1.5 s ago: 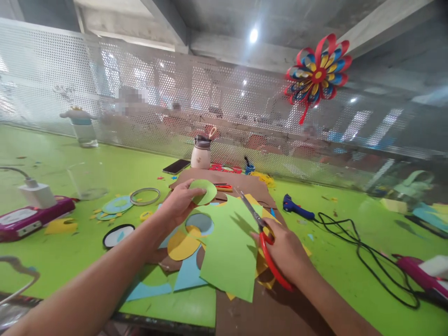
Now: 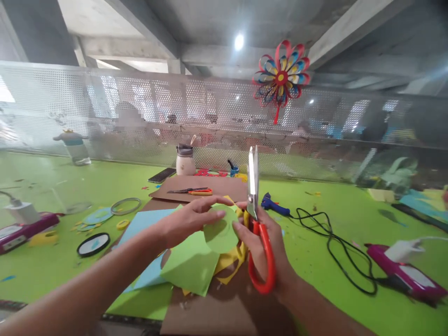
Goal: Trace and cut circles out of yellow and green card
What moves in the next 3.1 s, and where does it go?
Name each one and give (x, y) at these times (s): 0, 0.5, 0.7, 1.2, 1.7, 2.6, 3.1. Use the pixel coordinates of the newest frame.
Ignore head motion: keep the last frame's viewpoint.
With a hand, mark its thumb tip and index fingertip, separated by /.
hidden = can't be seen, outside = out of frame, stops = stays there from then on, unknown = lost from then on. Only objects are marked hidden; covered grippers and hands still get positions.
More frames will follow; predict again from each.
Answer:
large scissors with red and yellow handles: (253, 218) (248, 218) (236, 218) (231, 212) (232, 219) (226, 224) (227, 223)
green card circle: (222, 229) (217, 224) (208, 217) (200, 213) (202, 223) (201, 224) (199, 219)
left hand: (224, 211)/(234, 204) (217, 230)/(220, 227) (206, 223)/(214, 219) (197, 215)/(206, 210) (195, 214)/(204, 219) (199, 222)/(205, 218) (199, 219)/(206, 216)
right hand: (234, 222)/(238, 207) (230, 221)/(236, 208) (222, 218)/(226, 206) (220, 211)/(218, 206) (217, 224)/(220, 211) (211, 230)/(214, 214) (214, 225)/(216, 214)

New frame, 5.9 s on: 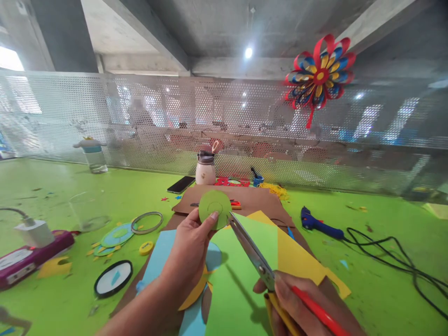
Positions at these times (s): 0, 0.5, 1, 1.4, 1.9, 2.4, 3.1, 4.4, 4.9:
large scissors with red and yellow handles: hidden (287, 260) (277, 262) (289, 274) stops
green card circle: (215, 209) (228, 218) (238, 227) (263, 251) (262, 240) (262, 244) (260, 246) (260, 250) (262, 253)
left hand: (221, 211)/(222, 206) (232, 219)/(233, 220) (236, 225)/(240, 231) (259, 249)/(259, 260) (256, 246)/(262, 243) (263, 252)/(258, 257) (258, 250)/(250, 234) (264, 254)/(261, 265) (270, 259)/(267, 271)

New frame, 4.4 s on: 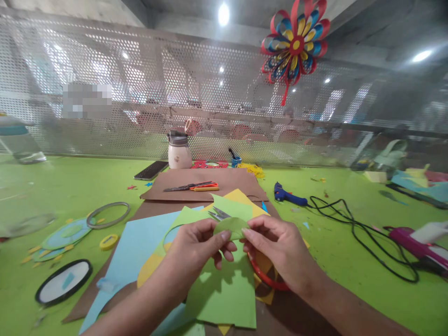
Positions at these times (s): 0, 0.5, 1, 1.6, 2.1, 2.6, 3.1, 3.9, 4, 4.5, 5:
left hand: (236, 231)/(233, 242) (241, 236)/(238, 246) (238, 236)/(231, 256) (232, 232)/(228, 252) (235, 233)/(230, 252) (239, 235)/(239, 241) (235, 233)/(230, 244) (238, 235)/(232, 248) (239, 236)/(234, 250) (241, 234)/(237, 244) (243, 235)/(235, 245)
right hand: (243, 232)/(242, 237) (243, 229)/(242, 247) (244, 226)/(246, 244) (245, 226)/(249, 239) (244, 230)/(248, 242) (245, 228)/(246, 244) (249, 223)/(241, 233) (245, 231)/(244, 239) (245, 230)/(244, 239) (242, 239)/(242, 247) (240, 238)/(243, 248)

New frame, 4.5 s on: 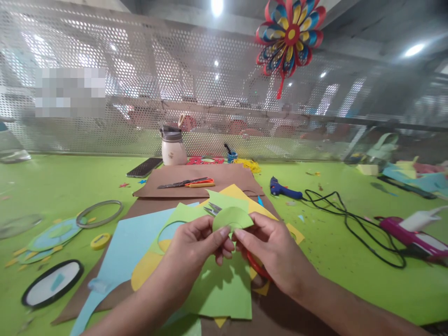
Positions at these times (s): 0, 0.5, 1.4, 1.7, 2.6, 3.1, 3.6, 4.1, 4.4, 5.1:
green card circle: (232, 219) (231, 221) (225, 228) (219, 224) (229, 229) (228, 228) (225, 227) (224, 232) (223, 236) (225, 237)
left hand: (235, 229)/(232, 239) (237, 230)/(229, 240) (237, 232)/(235, 248) (236, 226)/(224, 243) (236, 231)/(239, 243) (235, 225)/(234, 236) (231, 222)/(231, 210) (229, 221)/(230, 236) (229, 221)/(228, 239) (231, 218)/(230, 240)
right hand: (237, 234)/(237, 242) (234, 233)/(238, 243) (238, 234)/(231, 232) (234, 242)/(224, 220) (232, 226)/(239, 239) (234, 228)/(235, 245) (233, 238)/(229, 242) (232, 243)/(230, 251) (228, 243)/(230, 255) (228, 240)/(229, 255)

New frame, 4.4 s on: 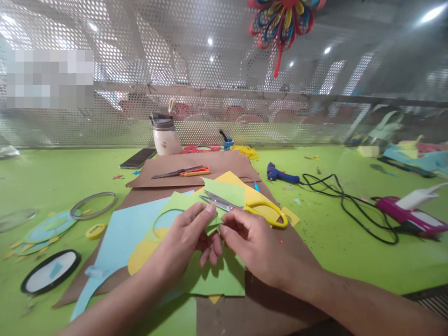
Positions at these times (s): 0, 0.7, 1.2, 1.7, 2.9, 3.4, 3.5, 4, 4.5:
green card circle: (214, 222) (216, 224) (217, 221) (215, 220) (219, 216) (220, 215) (219, 216) (224, 220) (222, 220)
left hand: (219, 207)/(219, 225) (221, 204)/(221, 226) (223, 212)/(219, 223) (222, 210)/(219, 218) (222, 215)/(215, 220) (225, 218)/(214, 228) (227, 219)/(215, 229) (229, 224)/(218, 235) (229, 223)/(221, 235)
right hand: (218, 229)/(220, 240) (219, 226)/(220, 240) (220, 224)/(222, 238) (224, 221)/(227, 232) (224, 211)/(227, 221) (225, 210)/(227, 221) (226, 211)/(224, 219) (225, 212)/(228, 223) (220, 211)/(223, 221)

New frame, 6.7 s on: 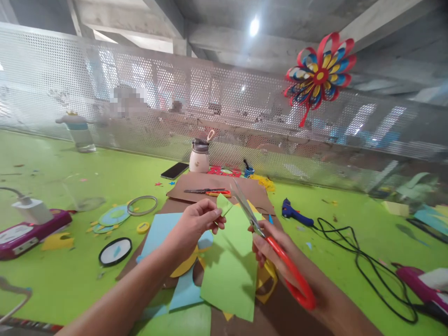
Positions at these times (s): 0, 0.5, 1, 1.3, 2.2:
large scissors with red and yellow handles: (262, 234) (253, 250) (253, 253) stops
right hand: (252, 238)/(250, 238) (238, 259)/(242, 253) (237, 260)/(240, 255) (237, 261)/(241, 258) (240, 257)/(243, 262)

